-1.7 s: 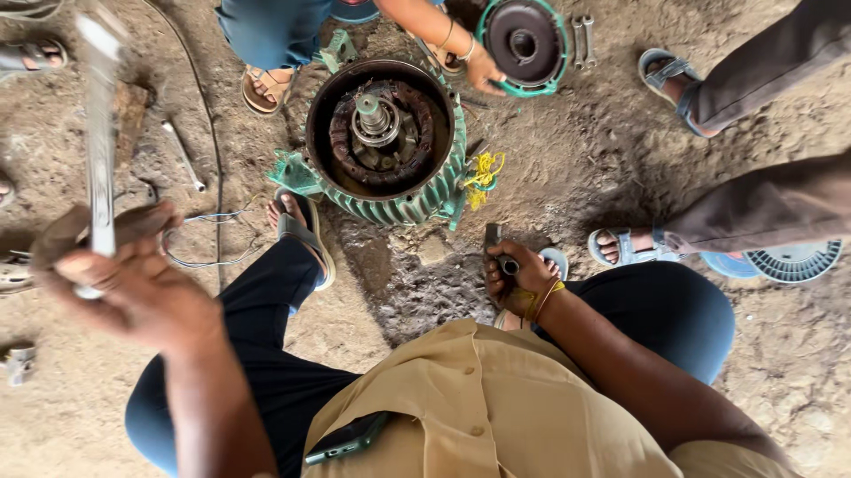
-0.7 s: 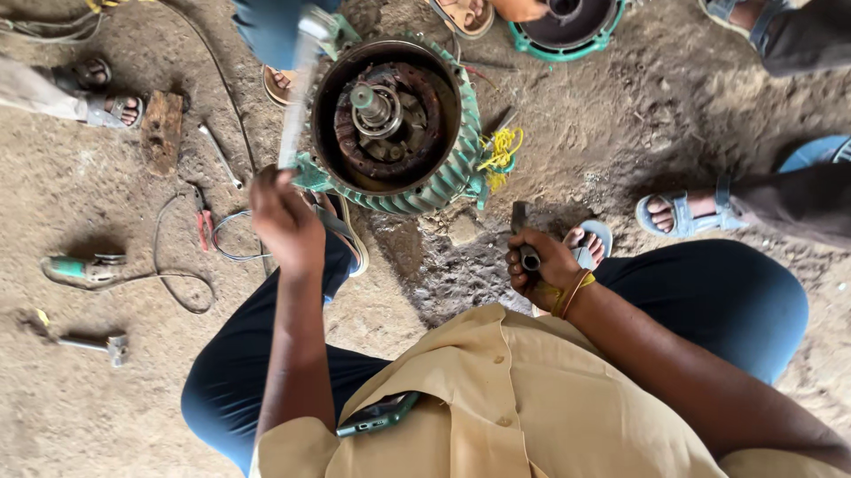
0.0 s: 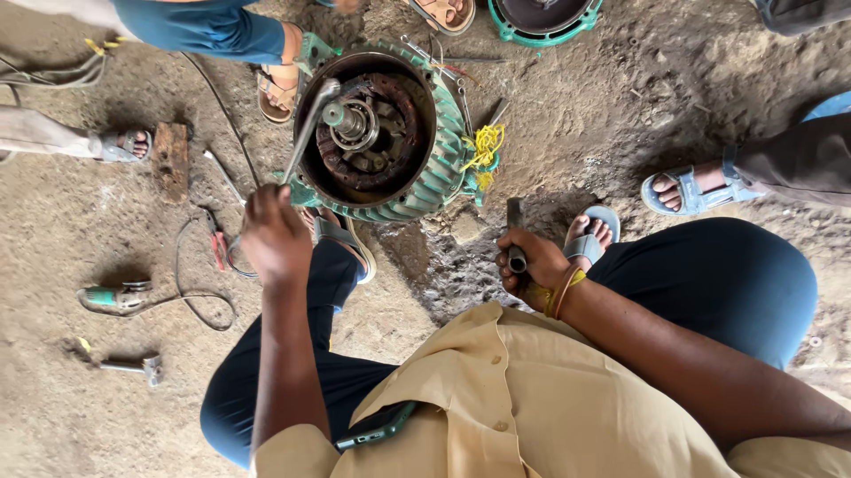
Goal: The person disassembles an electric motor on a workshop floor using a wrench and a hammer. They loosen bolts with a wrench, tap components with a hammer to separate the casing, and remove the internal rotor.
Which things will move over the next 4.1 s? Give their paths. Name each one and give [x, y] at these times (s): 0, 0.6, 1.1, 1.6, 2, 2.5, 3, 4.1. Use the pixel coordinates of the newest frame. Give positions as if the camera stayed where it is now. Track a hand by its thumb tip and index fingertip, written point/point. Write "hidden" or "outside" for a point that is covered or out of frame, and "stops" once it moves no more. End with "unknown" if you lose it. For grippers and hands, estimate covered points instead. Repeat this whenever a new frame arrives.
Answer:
silver combination wrench: [299, 149] [282, 204] [286, 244] [379, 266] [456, 253] [457, 258] [450, 254] [467, 241]
hammer with steel pipe handle: [516, 246] [520, 245] [524, 232] [522, 223] [509, 228] [515, 250] [511, 246] [508, 249]
left hand: [279, 189]/[277, 189] [257, 245]/[273, 251] [235, 272]/[247, 295] [346, 262]/[358, 272] [411, 250]/[420, 269] [411, 248]/[415, 266] [402, 249]/[401, 254] [319, 165]/[324, 132]
right hand: [503, 239]/[507, 247] [505, 237]/[512, 247] [520, 222]/[527, 232] [519, 213]/[523, 224] [511, 218]/[506, 227] [508, 240]/[515, 241] [506, 242]/[515, 244] [496, 246]/[500, 249]

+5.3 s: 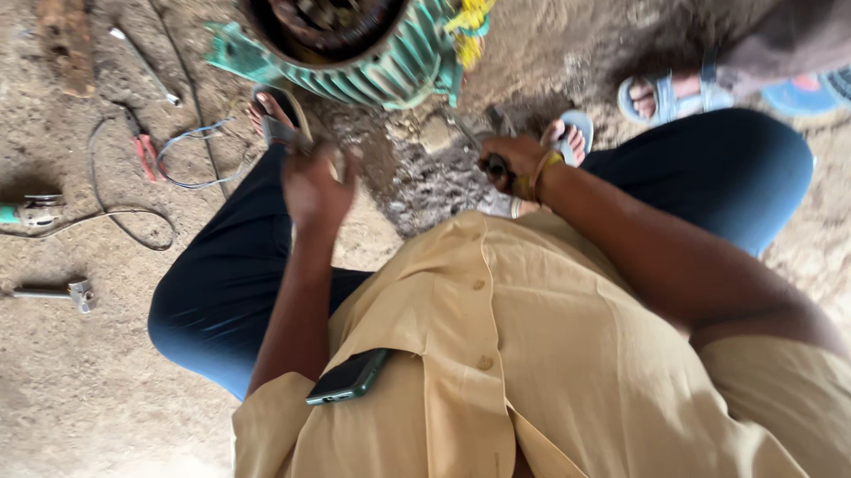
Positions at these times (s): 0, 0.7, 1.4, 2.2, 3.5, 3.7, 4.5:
silver combination wrench: [468, 137] [462, 142] [446, 146] [420, 149] [394, 153] [402, 151] [415, 154]
hammer with steel pipe handle: [496, 155] [481, 157] [487, 160] [499, 90] stops
left hand: [353, 157]/[331, 144] [429, 129]/[439, 130] [399, 115]/[402, 121] [369, 153]/[379, 157] [405, 120]/[406, 118] [406, 119]/[406, 107] [406, 110]/[410, 104]
right hand: [483, 149]/[488, 156] [474, 158]/[475, 164] [487, 163]/[480, 173] [462, 128]/[457, 133] [451, 122]/[467, 136] [451, 124]/[466, 139] [444, 152]/[461, 159]

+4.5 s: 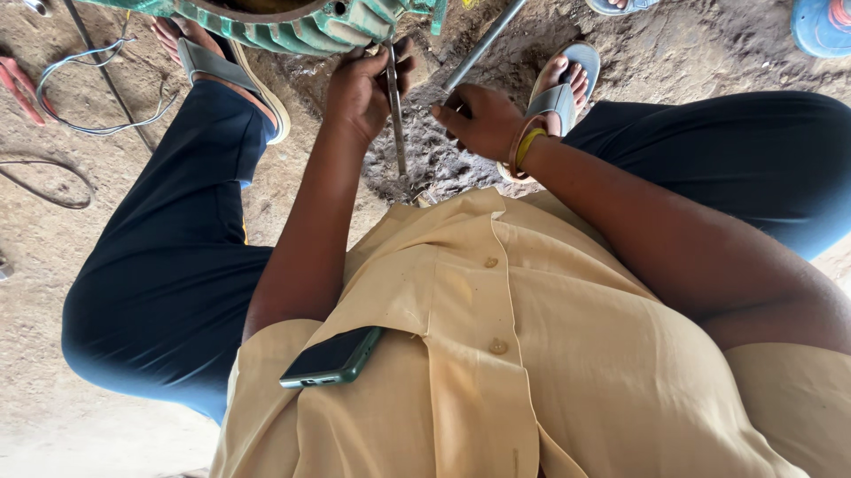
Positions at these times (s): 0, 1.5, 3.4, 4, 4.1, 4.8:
silver combination wrench: [395, 109] [386, 117] [437, 107] [457, 89] [453, 93] [447, 96]
right hand: [432, 112]/[451, 119] [393, 113]/[398, 160] [435, 92]/[447, 136] [449, 106]/[458, 129] [447, 112]/[457, 131] [445, 121]/[451, 130]

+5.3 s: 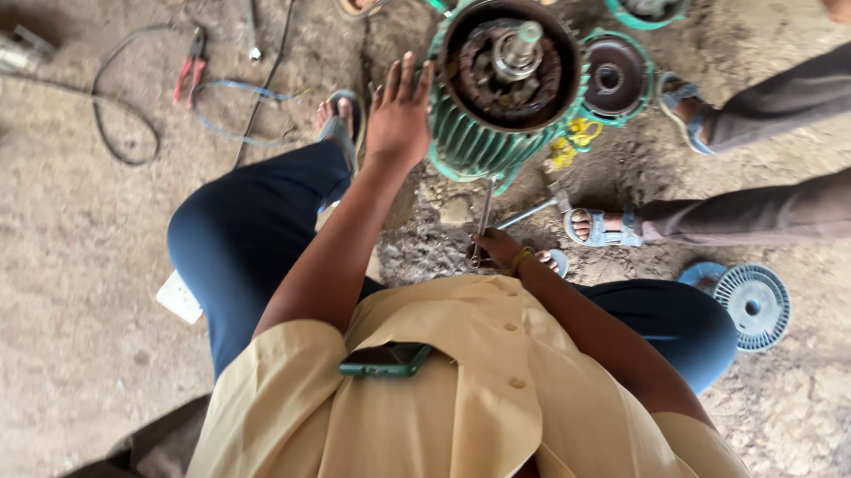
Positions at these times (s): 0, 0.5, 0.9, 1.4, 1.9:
silver combination wrench: [484, 219] [493, 221] [493, 221] [481, 246] [430, 136]
left hand: [418, 106]/[424, 58] [354, 59]/[330, 32] [242, 85]/[238, 100] [334, 119]/[321, 123] [437, 157]/[434, 168]
right hand: [474, 234]/[471, 238] [480, 236]/[477, 241] [484, 240]/[480, 243] [490, 244]/[490, 251] [443, 223]/[452, 169]

